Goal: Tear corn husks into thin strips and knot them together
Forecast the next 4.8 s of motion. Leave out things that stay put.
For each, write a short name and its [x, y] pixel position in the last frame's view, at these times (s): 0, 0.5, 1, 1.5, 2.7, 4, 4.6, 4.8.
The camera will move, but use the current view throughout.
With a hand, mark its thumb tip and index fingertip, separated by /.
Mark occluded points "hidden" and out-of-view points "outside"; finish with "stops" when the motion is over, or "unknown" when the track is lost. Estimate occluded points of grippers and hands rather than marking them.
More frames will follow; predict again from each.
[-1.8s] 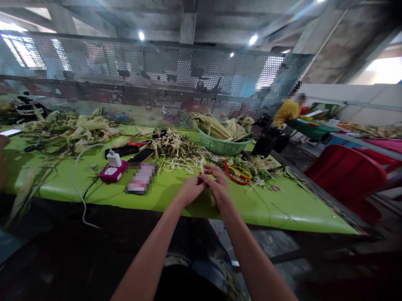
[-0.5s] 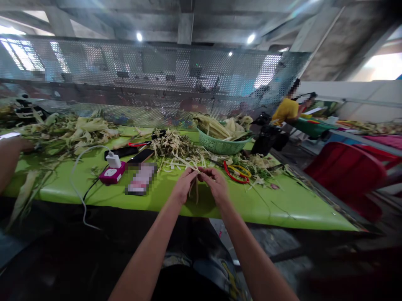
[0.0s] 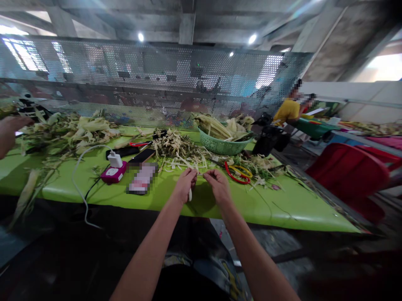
knotted corn husk strips: [195, 173] [197, 173] [205, 175] [201, 174] [200, 174] [198, 175] [200, 174] [202, 176]
left hand: [199, 168]/[195, 175] [201, 170]/[197, 175] [206, 175]/[205, 179] [203, 173]/[202, 174] [200, 173]/[199, 174] [199, 170]/[196, 175] [201, 172]/[199, 173] [201, 173]/[199, 176]

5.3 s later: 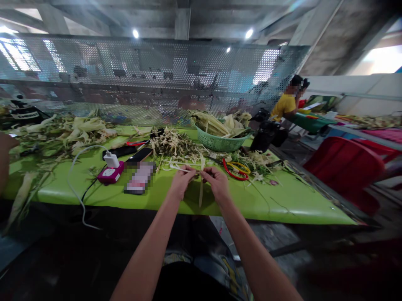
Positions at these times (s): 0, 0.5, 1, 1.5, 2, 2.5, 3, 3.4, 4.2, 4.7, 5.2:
knotted corn husk strips: [200, 173] [203, 174] [206, 176] [205, 178] [211, 180] [205, 172] [201, 174] [203, 174] [198, 172] stops
left hand: [195, 170]/[191, 170] [202, 175]/[204, 177] [201, 174]/[202, 176] [205, 176]/[206, 179] [207, 177]/[206, 181] [203, 172]/[201, 176] [200, 171]/[198, 176] [201, 172]/[200, 174] [199, 169]/[196, 171] stops
right hand: [202, 171]/[203, 173] [204, 173]/[203, 171] [208, 171]/[212, 170] [206, 172]/[206, 172] [211, 168]/[212, 170] [211, 171]/[213, 175] [204, 175]/[206, 179] [206, 173]/[206, 175] [209, 171]/[210, 168] [201, 173]/[200, 172] [200, 176]/[200, 176]

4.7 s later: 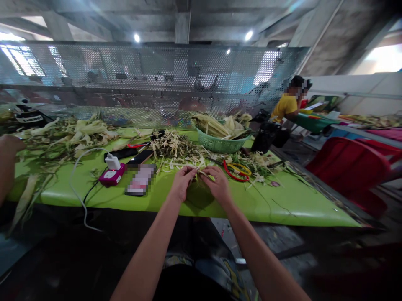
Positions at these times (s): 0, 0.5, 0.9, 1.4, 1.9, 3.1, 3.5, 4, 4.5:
left hand: [198, 170]/[195, 172] [199, 171]/[197, 174] [200, 171]/[197, 174] [201, 172]/[196, 173] [195, 168]/[191, 168] [204, 175]/[199, 173] stops
right hand: [201, 175]/[200, 173] [200, 178]/[201, 178] [200, 177]/[201, 179] [206, 172]/[207, 179] [206, 174]/[204, 169] [205, 173]/[207, 175] [203, 178]/[203, 176] [213, 171]/[210, 169] [205, 174]/[202, 175]

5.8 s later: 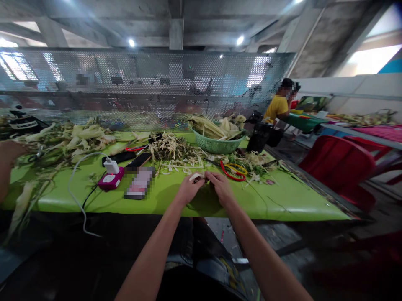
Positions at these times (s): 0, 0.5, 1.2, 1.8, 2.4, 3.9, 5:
knotted corn husk strips: [201, 176] [203, 177] [200, 178] [201, 179] [200, 177] [202, 175] [194, 170]
left hand: [205, 180]/[206, 179] [202, 181]/[202, 184] [205, 183]/[204, 183] [205, 185]/[201, 178] [202, 183]/[203, 179] [206, 182]/[203, 178] [194, 172]/[193, 167]
right hand: [206, 172]/[205, 179] [211, 175]/[211, 174] [204, 181]/[201, 180] [204, 181]/[204, 183] [203, 183]/[203, 186] [205, 177]/[203, 180] [196, 176]/[196, 176]

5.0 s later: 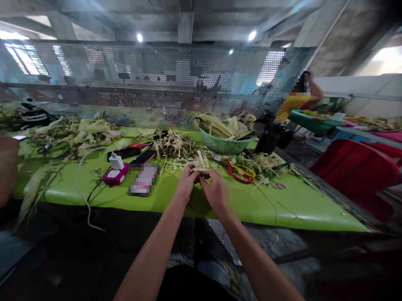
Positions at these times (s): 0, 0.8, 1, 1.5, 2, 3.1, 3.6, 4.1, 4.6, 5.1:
knotted corn husk strips: [200, 170] [201, 171] [204, 170] [201, 169] [202, 174] [208, 178] [208, 172] [203, 173] [201, 172] [210, 177]
left hand: [200, 172]/[199, 167] [198, 175]/[199, 168] [202, 173]/[203, 169] [201, 170]/[200, 169] [202, 170]/[199, 173] [213, 181]/[214, 182] [214, 180]/[214, 186] [203, 171]/[203, 176] [205, 173]/[203, 179] [213, 180]/[214, 183]
right hand: [201, 176]/[201, 176] [203, 188]/[201, 186] [203, 188]/[201, 186] [206, 182]/[207, 179] [216, 175]/[215, 179] [207, 175]/[207, 175] [207, 163]/[209, 163] [209, 174]/[211, 176] [213, 173]/[213, 174] [214, 174]/[214, 176]

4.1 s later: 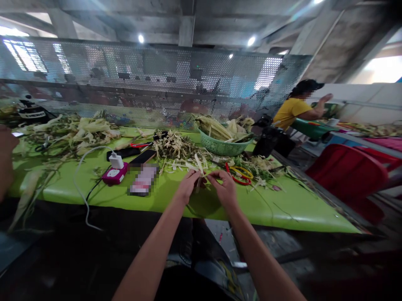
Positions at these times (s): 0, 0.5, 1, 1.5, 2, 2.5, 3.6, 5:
left hand: [203, 172]/[202, 177] [204, 173]/[202, 179] [212, 181]/[213, 184] [206, 176]/[204, 173] [204, 176]/[205, 176] [206, 176]/[205, 176] [206, 175]/[206, 180] [215, 185]/[217, 187]

